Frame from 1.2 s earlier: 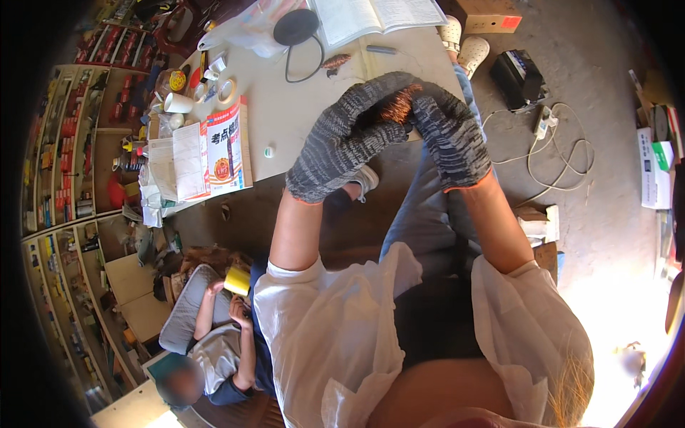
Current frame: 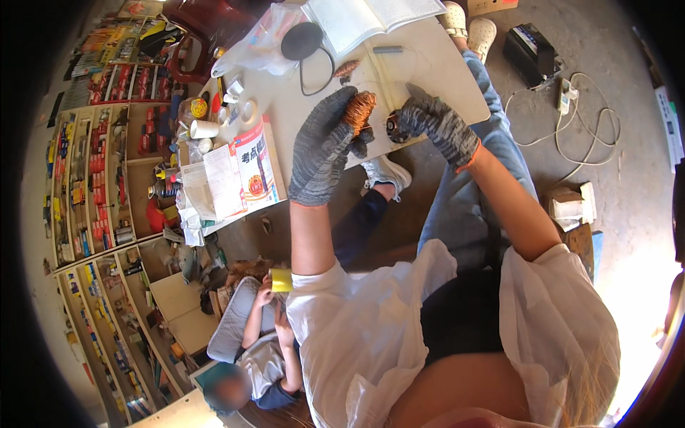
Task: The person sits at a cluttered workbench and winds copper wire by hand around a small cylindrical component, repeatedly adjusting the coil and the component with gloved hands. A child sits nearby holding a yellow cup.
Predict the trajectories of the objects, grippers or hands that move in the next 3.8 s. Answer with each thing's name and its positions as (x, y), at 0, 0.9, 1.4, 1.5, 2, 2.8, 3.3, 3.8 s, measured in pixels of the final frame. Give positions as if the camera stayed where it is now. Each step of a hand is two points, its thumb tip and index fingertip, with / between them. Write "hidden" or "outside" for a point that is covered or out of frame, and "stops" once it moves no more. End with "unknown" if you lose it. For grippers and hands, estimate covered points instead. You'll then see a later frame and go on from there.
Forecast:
copper wire coil: (360, 110) (374, 147) (378, 123) (375, 124) (371, 143) (380, 135) (359, 139) (367, 139)
left hand: (350, 124)/(348, 95) (377, 154)/(376, 132) (369, 132)/(369, 118) (366, 132)/(369, 120) (365, 144)/(372, 135) (376, 141)/(370, 134) (357, 148)/(356, 139) (368, 146)/(370, 133)
right hand: (410, 113)/(401, 116) (398, 140)/(385, 131) (397, 157)/(385, 153) (398, 158)/(388, 153) (397, 150)/(388, 141) (408, 138)/(391, 133) (430, 104)/(439, 83) (398, 118)/(398, 101)

